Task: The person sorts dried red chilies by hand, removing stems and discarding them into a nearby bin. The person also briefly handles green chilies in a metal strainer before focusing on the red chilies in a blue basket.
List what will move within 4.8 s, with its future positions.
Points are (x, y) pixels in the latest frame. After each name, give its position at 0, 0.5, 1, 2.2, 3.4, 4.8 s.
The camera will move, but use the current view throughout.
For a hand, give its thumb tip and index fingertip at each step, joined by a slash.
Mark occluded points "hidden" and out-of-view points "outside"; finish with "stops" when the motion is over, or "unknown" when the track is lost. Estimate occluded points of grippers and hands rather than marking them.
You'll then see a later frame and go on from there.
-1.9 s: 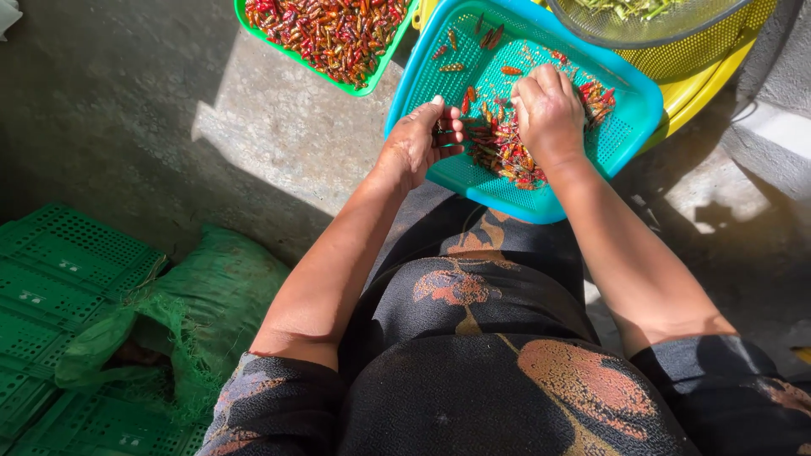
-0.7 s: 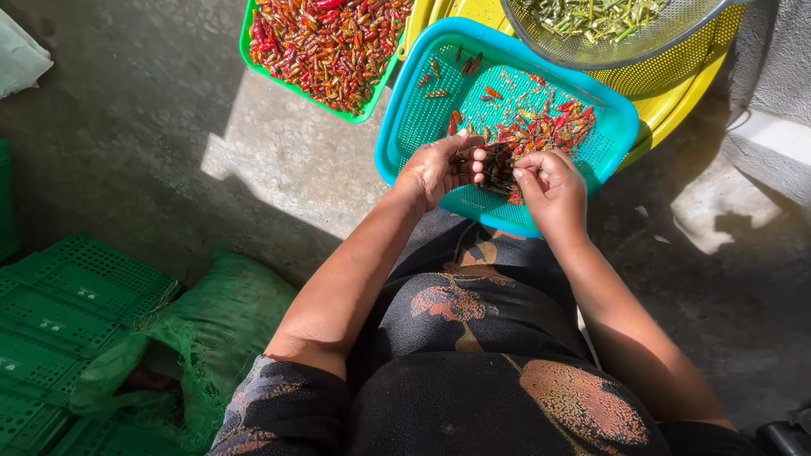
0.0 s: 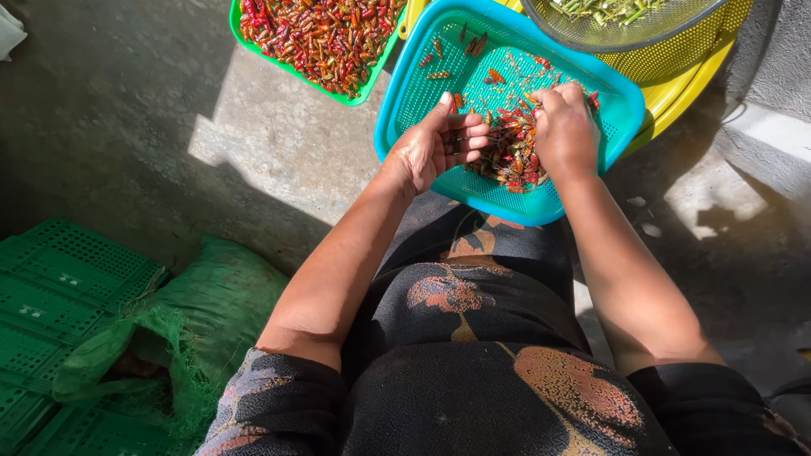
small bunch of red chilies: (451, 139) (443, 128) (471, 167) (447, 147) (444, 148) hidden
left hand: (447, 93)/(480, 119) (438, 84)/(470, 107) (486, 150)/(481, 151) (453, 117)/(464, 131) (450, 119)/(460, 131) (565, 174)/(554, 166)
right hand: (543, 109)/(535, 96) (533, 113)/(540, 108) (488, 159)/(492, 155) (550, 134)/(549, 127) (532, 129)/(532, 133) (580, 178)/(573, 171)

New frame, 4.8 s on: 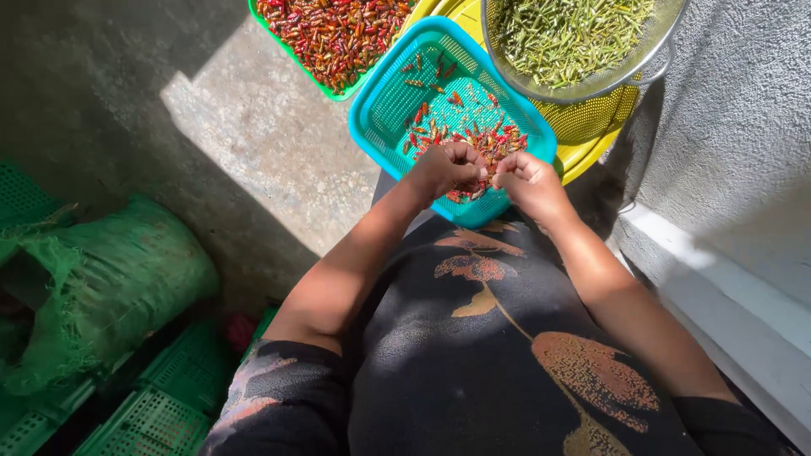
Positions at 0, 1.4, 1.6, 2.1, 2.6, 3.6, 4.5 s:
small bunch of red chilies: hidden hidden hidden hidden (406, 119) (389, 132) (397, 135)
left hand: (490, 174)/(484, 168) (454, 160)/(442, 175) (461, 150)/(461, 156) (454, 145)/(452, 149) (425, 90)/(429, 111) (404, 109)/(407, 123) (412, 110)/(413, 127)
right hand: (500, 177)/(496, 170) (475, 178)/(473, 180) (477, 174)/(471, 160) (460, 160)/(462, 152) (461, 182)/(462, 177) (483, 178)/(488, 177) (545, 176)/(541, 179)

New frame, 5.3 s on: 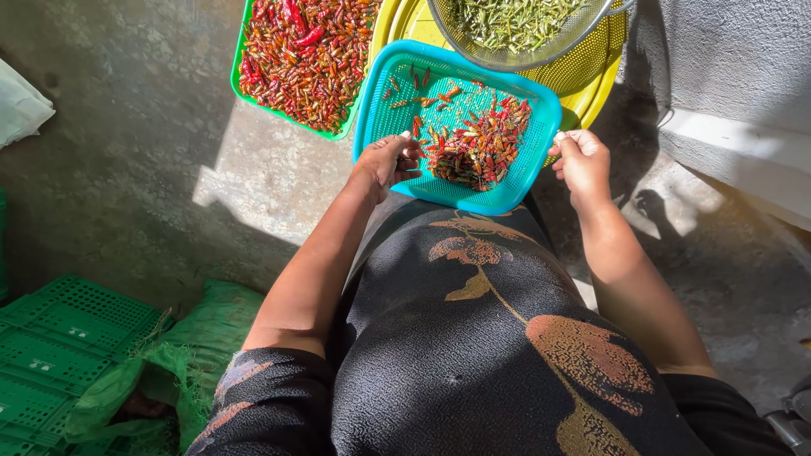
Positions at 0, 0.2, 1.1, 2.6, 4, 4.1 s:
small bunch of red chilies: (407, 160) (404, 160) (403, 160) (431, 151) (400, 131) (396, 136)
left hand: (409, 131)/(416, 146) (407, 131)/(414, 147) (409, 131)/(413, 151) (436, 117)/(453, 140) (406, 107)/(411, 112) (399, 115)/(405, 118)
right hand: (560, 134)/(556, 139) (563, 134)/(558, 139) (577, 128)/(570, 133) (475, 132)/(470, 138) (513, 131)/(514, 136) (513, 147)/(515, 148)

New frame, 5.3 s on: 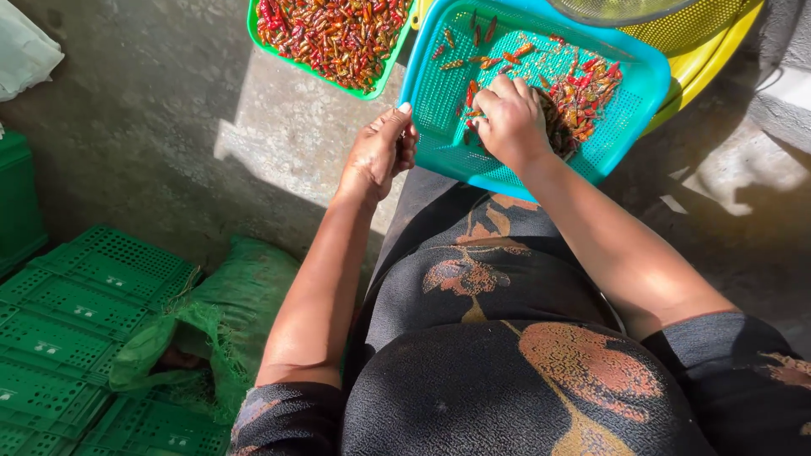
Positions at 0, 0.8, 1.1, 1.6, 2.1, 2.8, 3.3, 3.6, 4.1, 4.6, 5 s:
small bunch of red chilies: (403, 146) (411, 138) (411, 142) (423, 137) (456, 151) (457, 159) (446, 162) (449, 158) (453, 152) (413, 139) (440, 131)
left hand: (408, 105)/(406, 130) (420, 104)/(415, 127) (419, 107)/(414, 131) (431, 105)/(430, 126) (485, 127)/(475, 126) (480, 148)/(475, 144) (470, 146)/(465, 143) (448, 118)/(446, 127) (464, 127)/(470, 140) (421, 109)/(419, 125) (446, 109)/(444, 117)
right hand: (476, 120)/(479, 112) (461, 117)/(481, 112) (473, 112)/(480, 111) (479, 102)/(480, 107) (490, 131)/(490, 128) (495, 144)/(495, 146) (515, 139)/(509, 143) (528, 146)/(523, 142) (489, 127)/(482, 128) (482, 104)/(477, 107) (497, 103)/(497, 109)

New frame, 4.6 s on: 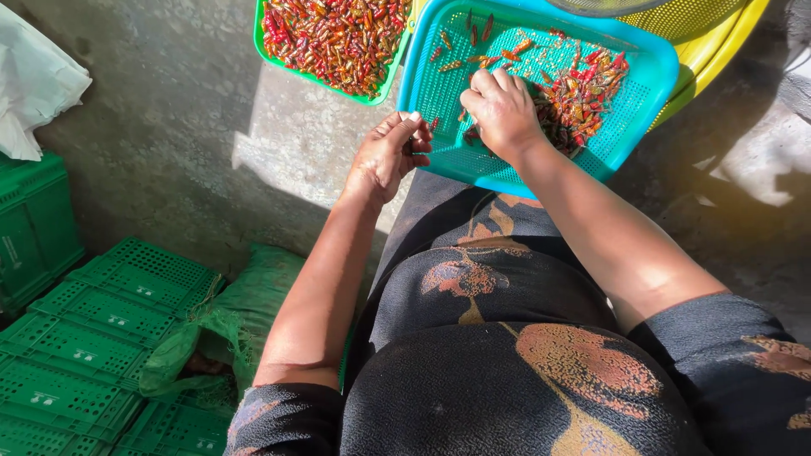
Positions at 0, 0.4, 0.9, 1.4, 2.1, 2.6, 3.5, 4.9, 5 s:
small bunch of red chilies: (411, 144) (439, 135) (461, 153) (465, 156) (432, 140) (451, 143) (441, 142) (452, 145) (457, 149)
left hand: (417, 115)/(416, 131) (443, 113)/(442, 121) (486, 129)/(477, 131) (490, 135)/(481, 134) (451, 112)/(450, 114) (461, 109)/(474, 119) (448, 115)/(450, 128) (457, 107)/(476, 126) (471, 117)/(484, 129)
right hand: (481, 106)/(476, 109) (495, 104)/(495, 110) (497, 121)/(499, 127) (496, 121)/(492, 125) (550, 125)/(546, 124) (493, 137)/(489, 134) (489, 121)/(494, 121) (527, 130)/(528, 127) (498, 140)/(499, 137)

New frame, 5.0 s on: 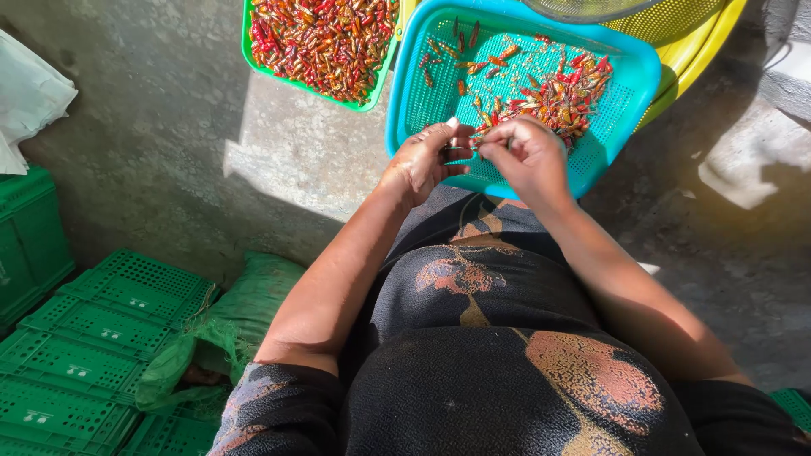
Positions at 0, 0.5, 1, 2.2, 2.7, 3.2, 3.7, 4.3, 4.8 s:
small bunch of red chilies: (446, 152) (400, 127) (428, 141) hidden hidden hidden hidden hidden hidden
left hand: (458, 120)/(472, 131) (404, 98)/(413, 102) (432, 118)/(437, 126) (440, 131)/(441, 137) (480, 161)/(486, 137) (420, 268)/(413, 253) (441, 394)/(429, 398) (450, 410)/(422, 406) (447, 408)/(418, 401)
right hand: (485, 143)/(486, 140) (462, 151)/(472, 140) (478, 123)/(453, 105) (498, 159)/(494, 149) (554, 177)/(545, 165) (681, 237)/(675, 232) (678, 255)/(667, 244) (590, 267)/(584, 258) (601, 273)/(600, 258)

